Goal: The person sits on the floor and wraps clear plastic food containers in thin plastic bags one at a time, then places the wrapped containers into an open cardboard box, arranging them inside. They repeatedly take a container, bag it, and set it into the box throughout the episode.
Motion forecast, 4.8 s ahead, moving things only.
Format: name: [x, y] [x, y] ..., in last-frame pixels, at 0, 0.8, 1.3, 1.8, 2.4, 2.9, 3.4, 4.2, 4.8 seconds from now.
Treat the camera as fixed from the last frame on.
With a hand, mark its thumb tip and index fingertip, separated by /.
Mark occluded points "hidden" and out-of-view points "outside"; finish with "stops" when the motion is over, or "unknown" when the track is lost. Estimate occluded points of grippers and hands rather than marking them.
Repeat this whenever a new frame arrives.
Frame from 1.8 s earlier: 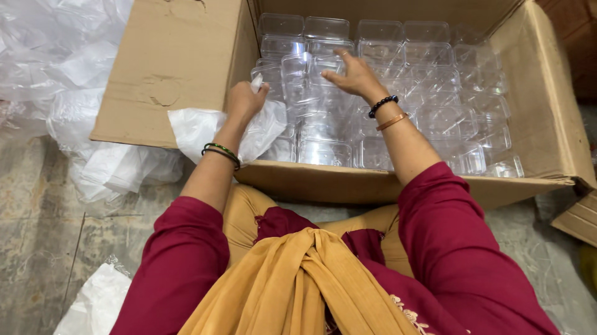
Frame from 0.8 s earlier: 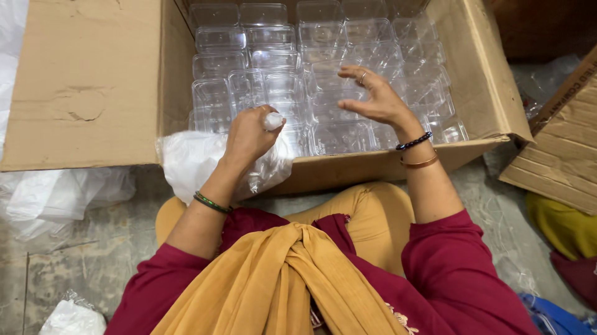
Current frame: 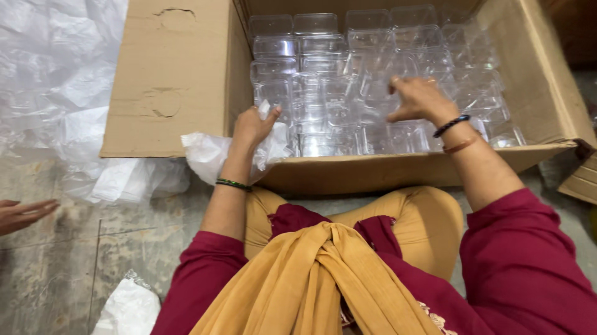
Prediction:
thin white plastic bag: [231, 154] [235, 152] [227, 153] [226, 152] [222, 153] [225, 153] [225, 155] stops
clear plastic container: hidden hidden hidden hidden hidden [440, 123] [449, 96] [294, 79] [298, 78]
clear plastic container: hidden hidden hidden hidden hidden hidden hidden [481, 122] [423, 83]
left hand: [279, 109]/[259, 117] [269, 102]/[267, 113] [274, 108]/[268, 118] [271, 105]/[270, 96] [276, 111]/[277, 103] [272, 112]/[277, 99] [270, 113]/[271, 91] [274, 120]/[268, 101] [273, 117]/[271, 98]
right hand: [390, 119]/[394, 89] [384, 96]/[383, 50] [330, 84]/[358, 60] [435, 99]/[481, 71] [397, 112]/[394, 65] [415, 149]/[402, 110] [453, 126]/[478, 68] [439, 143]/[483, 101] [407, 91]/[458, 51]

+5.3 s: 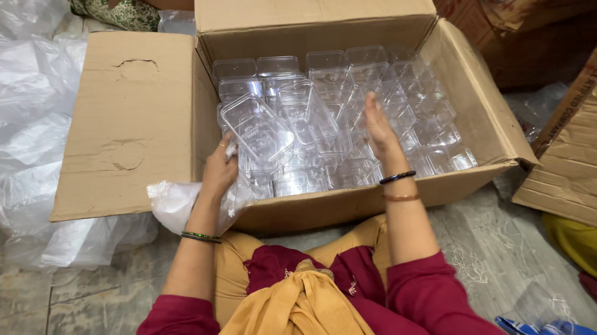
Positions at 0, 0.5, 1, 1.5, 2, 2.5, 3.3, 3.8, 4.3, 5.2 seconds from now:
thin white plastic bag: [194, 203] [197, 197] [185, 190] [185, 144] [209, 131] [221, 104] [189, 101] [168, 120] [135, 152] [237, 196]
clear plastic container: [257, 128] [257, 127] [285, 145] [285, 145] [285, 145] [285, 145] [285, 145] [285, 145] hidden hidden
clear plastic container: [309, 114] [311, 116] [335, 138] [335, 138] [335, 138] [335, 138] [335, 138] [335, 138] hidden hidden
clear plastic container: hidden hidden hidden [285, 88] [285, 88] [290, 90] [286, 93] [283, 100] [279, 111] [275, 103]
clear plastic container: hidden hidden hidden [277, 67] [275, 70] [282, 70] [291, 56] [312, 76] [342, 106] [420, 103]
left hand: [235, 154]/[230, 133] [239, 163]/[246, 152] [239, 153]/[250, 148] [240, 113]/[230, 102] [284, 131]/[266, 113] [284, 131]/[289, 110] [259, 99]/[276, 80] unknown
right hand: [368, 94]/[364, 98] [350, 109]/[336, 117] [381, 123]/[370, 128] [317, 96]/[317, 68] [279, 91]/[280, 58] [279, 80]/[289, 56] [291, 63]/[296, 38] unknown

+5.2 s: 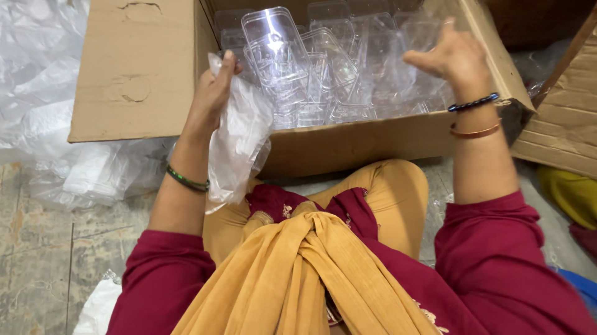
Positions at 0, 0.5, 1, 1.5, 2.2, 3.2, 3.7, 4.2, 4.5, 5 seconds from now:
thin white plastic bag: [238, 135] [253, 134] [225, 109] [251, 94] [243, 139] [308, 147] [308, 216] [232, 283] [245, 276] [231, 278]
clear plastic container: [417, 45] [391, 56] [389, 52] [392, 50] [330, 16] [317, 29] stops
clear plastic container: hidden hidden hidden hidden hidden [450, 168] [426, 168] [288, 227] [291, 218] [279, 225]
left hand: [228, 56]/[240, 70] [255, 58]/[261, 71] [336, 93]/[352, 62] [343, 62]/[349, 48] [193, 69]/[203, 75] [361, 111]/[364, 89] [377, 189]/[348, 178] [268, 239]/[247, 228] [280, 233]/[269, 201] [279, 243]/[267, 202]
right hand: [406, 59]/[451, 22] [378, 64]/[413, 32] [375, 63]/[413, 35] [378, 60]/[411, 40] [313, 34]/outside [428, 181]/[454, 146] [442, 185]/[450, 142] [306, 240]/[290, 215] [311, 235]/[303, 205] [301, 244]/[290, 211]

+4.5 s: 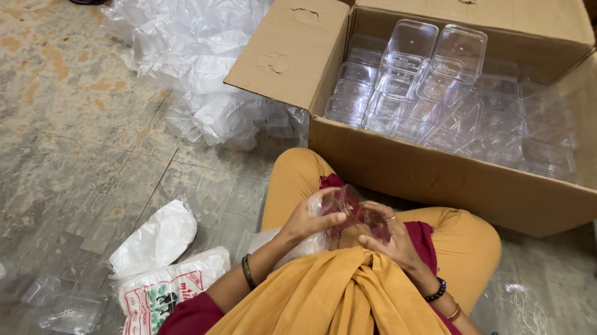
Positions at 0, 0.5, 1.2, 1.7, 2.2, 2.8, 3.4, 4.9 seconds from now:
thin white plastic bag: [294, 242] [282, 237] [275, 240] [277, 241] [275, 244] [273, 248] [276, 244] [252, 207]
clear plastic container: [353, 214] [339, 215] [315, 208] [316, 214] [321, 220] [316, 222] [316, 212] [308, 192]
left hand: [341, 218]/[340, 191] [336, 226]/[338, 190] [305, 208]/[308, 192] [315, 205]/[316, 194] [319, 221]/[322, 201] [311, 212]/[315, 197] [313, 212]/[314, 195] [321, 222]/[298, 164]
right hand: [362, 239]/[367, 208] [350, 242]/[352, 210] [315, 221]/[314, 198] [320, 224]/[318, 200] [316, 238]/[324, 204] [321, 245]/[322, 215] [320, 226]/[317, 201] [310, 189]/[313, 167]

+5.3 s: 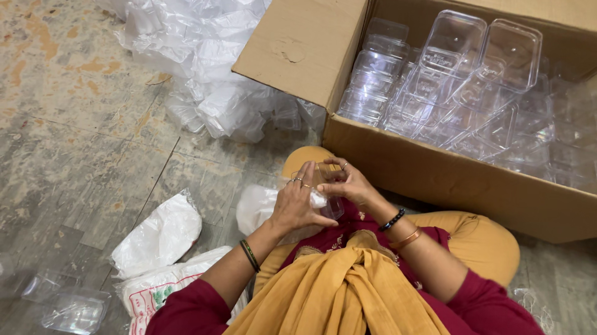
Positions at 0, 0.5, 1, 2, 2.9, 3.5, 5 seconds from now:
thin white plastic bag: [261, 209] [262, 207] [258, 204] [255, 218] [284, 240] [324, 141] [330, 148]
clear plastic container: [322, 191] [322, 191] [323, 191] [323, 191] [315, 207] [563, 147] [520, 127]
left hand: [333, 224]/[308, 162] [335, 223]/[314, 160] [335, 225]/[314, 162] [335, 221]/[306, 162] [310, 201]/[298, 174] [350, 77]/[350, 76] [354, 96]/[351, 97]
right hand: [321, 188]/[324, 161] [324, 188]/[324, 163] [326, 186]/[326, 165] [317, 187]/[319, 163] [331, 223]/[330, 188] [588, 163]/[576, 157] [482, 127]/[532, 121]

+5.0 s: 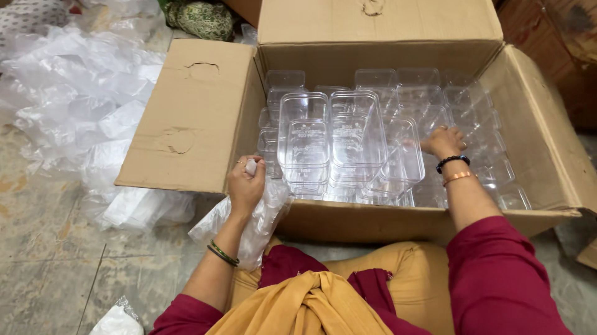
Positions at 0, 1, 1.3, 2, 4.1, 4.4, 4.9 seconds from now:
thin white plastic bag: [252, 219] [252, 219] [258, 216] [276, 213] [267, 155] [273, 159] [235, 286]
clear plastic container: hidden [477, 120] [494, 129] [412, 110] hidden hidden hidden
left hand: [262, 160]/[260, 161] [264, 159]/[261, 160] [264, 149]/[267, 143] [289, 142]/[288, 118] [266, 77]/[281, 74] [270, 96]/[284, 89] [230, 254]/[239, 244]
right hand: [403, 144]/[447, 126] [463, 115]/[500, 107] [510, 150]/[501, 148] [452, 141]/[423, 112] unknown

